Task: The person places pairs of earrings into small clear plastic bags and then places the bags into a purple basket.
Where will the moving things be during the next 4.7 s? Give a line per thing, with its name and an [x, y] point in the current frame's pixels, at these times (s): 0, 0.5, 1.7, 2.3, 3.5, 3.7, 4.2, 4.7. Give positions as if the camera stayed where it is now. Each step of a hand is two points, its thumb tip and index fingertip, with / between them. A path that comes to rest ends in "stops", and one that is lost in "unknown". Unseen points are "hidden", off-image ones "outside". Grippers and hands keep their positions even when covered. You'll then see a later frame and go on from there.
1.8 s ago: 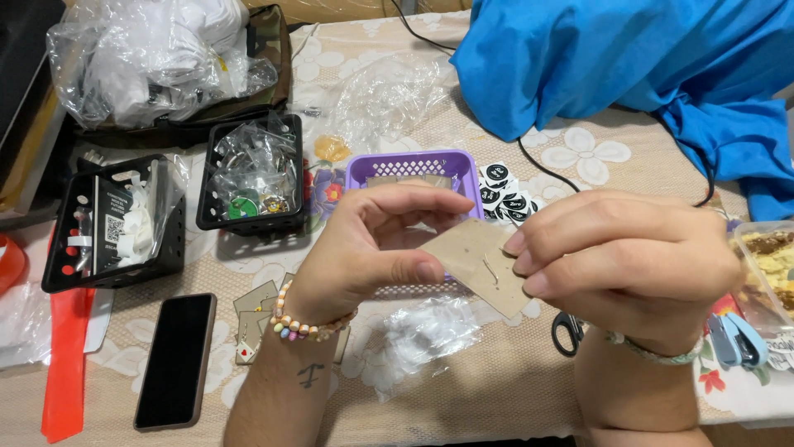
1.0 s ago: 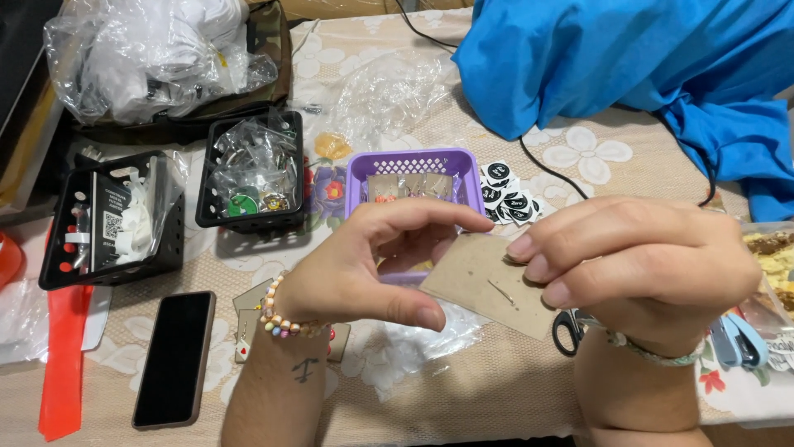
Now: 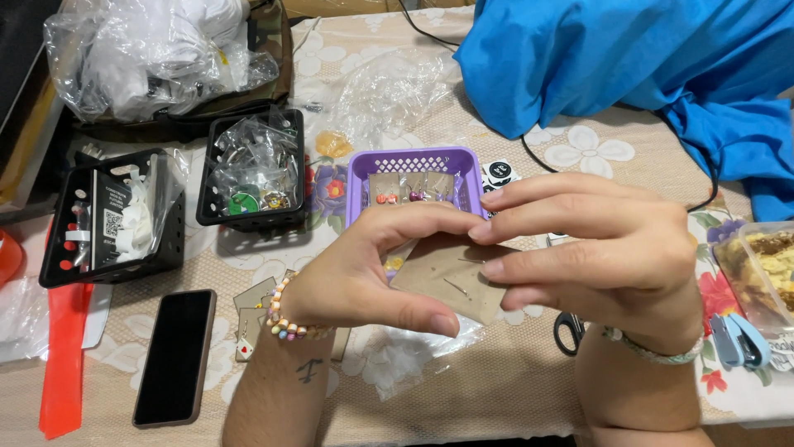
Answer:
card with green earrings: [449, 279] [469, 220] [464, 223] [462, 199] [402, 176] [402, 177] [402, 195] [402, 195]
small clear plastic bag: [444, 273] [467, 216] [464, 213] [461, 205] [402, 179] [402, 180] [402, 195] [402, 195]
left hand: [457, 329]/[488, 232] [436, 249]/[435, 211] [440, 200]/[446, 196] [415, 180]/[391, 166] [346, 174]/[321, 126] [334, 172]/[309, 124] [335, 175]/[309, 123] [308, 191]/[287, 149]
right hand: [506, 303]/[486, 272] [502, 209]/[492, 205] [481, 227]/[510, 146] [495, 182]/[491, 173] [413, 157]/[422, 155] [421, 155]/[428, 157] [428, 173]/[430, 171] [396, 365]/[388, 349]

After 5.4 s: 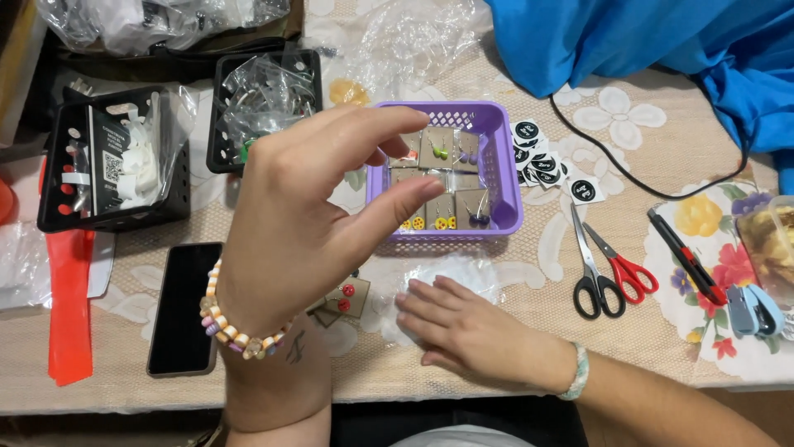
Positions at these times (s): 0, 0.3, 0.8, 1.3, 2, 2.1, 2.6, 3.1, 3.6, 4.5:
card with yellow round earrings: [302, 288] [302, 288] [302, 288] [302, 288] [302, 288] [283, 297] [373, 271] [557, 217] [555, 216] [538, 186]
small clear plastic bag: hidden hidden [487, 229] [469, 175] [223, 254] [248, 243] [406, 153] [456, 182] [487, 228] [488, 221]
left hand: [440, 183]/[427, 127] [441, 187]/[426, 128] [488, 215]/[496, 204] [453, 158]/[462, 143] [218, 211]/[200, 188] [213, 221]/[193, 198] [377, 145]/[364, 136] [436, 177]/[432, 168] [464, 220]/[461, 204] [490, 234]/[497, 190]
right hand: [420, 363]/[395, 317] [418, 348]/[410, 333] [532, 213]/[488, 201] [480, 211]/[479, 208] [300, 277]/[301, 279] [296, 295]/[308, 279] [299, 279]/[319, 267] [542, 236]/[566, 221] [631, 215]/[658, 206] [578, 162]/[611, 157]

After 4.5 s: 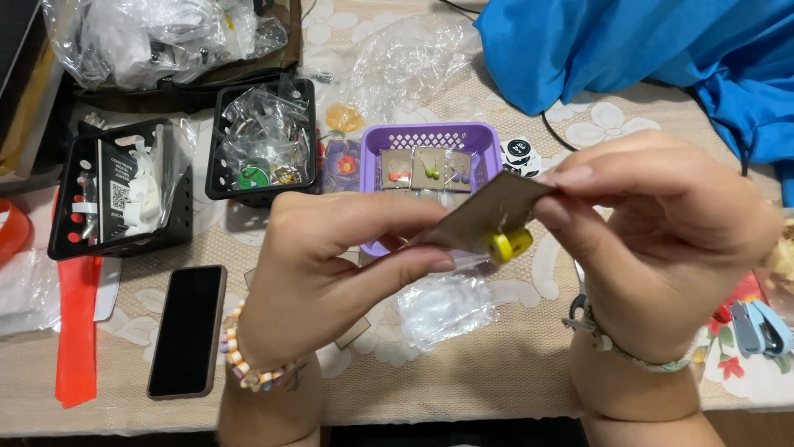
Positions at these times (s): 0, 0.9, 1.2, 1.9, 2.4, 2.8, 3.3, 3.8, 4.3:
card with yellow round earrings: [490, 217] [480, 179] [478, 173] [485, 178] [488, 180] [488, 175] [443, 228] [448, 189] [457, 170]
small clear plastic bag: [453, 248] [471, 227] [477, 228] [488, 226] [486, 218] [482, 200] [451, 210] [450, 180] [458, 166]
left hand: [456, 260]/[460, 218] [449, 192]/[447, 195] [461, 206]/[466, 207] [481, 230]/[488, 235] [487, 235]/[495, 236] [473, 198]/[475, 192] [452, 161]/[458, 160] [428, 147]/[416, 115] [440, 162]/[445, 129]
right hand: [544, 188]/[574, 182] [501, 163]/[510, 129] [493, 146]/[505, 161] [488, 143]/[497, 147] [483, 143]/[494, 152] [490, 142]/[498, 149] [475, 189]/[484, 165] [473, 163]/[500, 174] [468, 175]/[471, 133]

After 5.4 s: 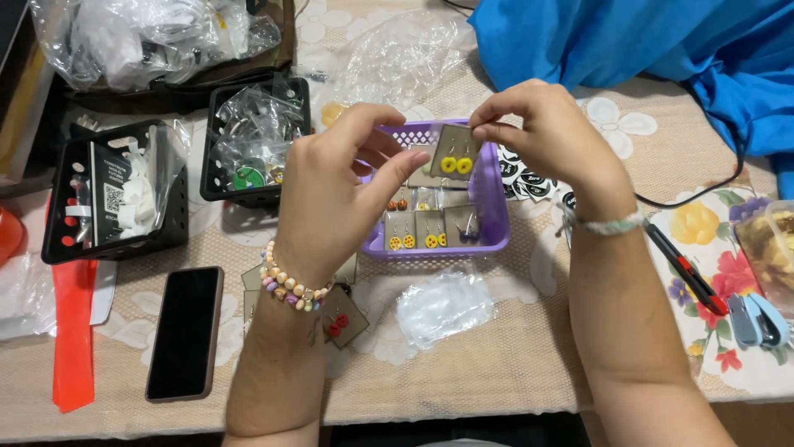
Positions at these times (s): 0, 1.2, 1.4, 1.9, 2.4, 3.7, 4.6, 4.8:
card with red round earrings: [339, 318] [339, 318] [339, 318] [339, 318] [339, 318] [333, 321] [379, 321] [412, 293]
small clear plastic bag: hidden hidden hidden hidden [427, 306] [251, 192] [349, 212] [373, 195]
left hand: [429, 154]/[407, 131] [387, 146]/[372, 128] [389, 149]/[374, 133] [401, 160]/[383, 144] [418, 188]/[403, 160] [222, 162]/[214, 165] [365, 170]/[310, 164] [378, 171]/[333, 160]
right hand: [473, 132]/[474, 134] [461, 181]/[462, 167] [455, 162]/[463, 167] [454, 345]/[425, 320] [450, 302]/[440, 292] [342, 322]/[337, 314] [399, 320]/[397, 306] [452, 277]/[433, 263]

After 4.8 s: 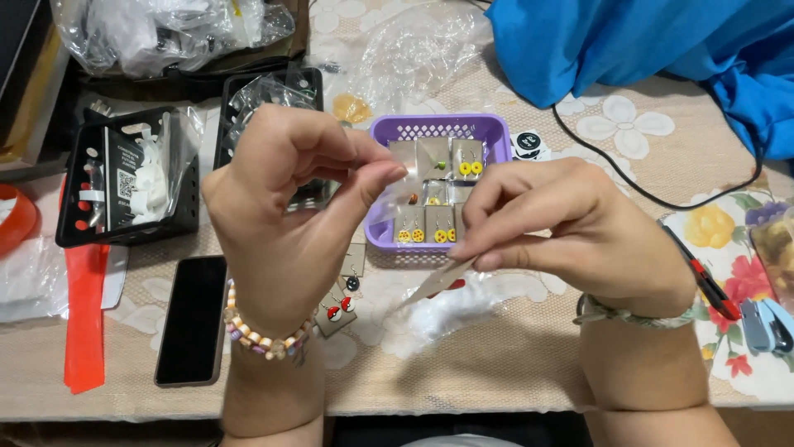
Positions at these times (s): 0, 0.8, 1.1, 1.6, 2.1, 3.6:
card with red round earrings: [432, 284] [481, 220] [505, 224] [634, 238] [647, 251] [608, 245]
small clear plastic bag: [399, 184] [491, 190] [501, 198] [517, 212] [520, 219] [528, 235]
left hand: [406, 160]/[362, 148] [474, 199]/[491, 183] [471, 196]/[472, 183] [505, 222]/[504, 208] [506, 232]/[500, 215] [494, 232]/[491, 217]
right hand: [474, 269]/[455, 254] [495, 215]/[494, 216] [537, 223]/[522, 210] [675, 233]/[667, 208] [671, 251]/[659, 226] [710, 264]/[698, 232]

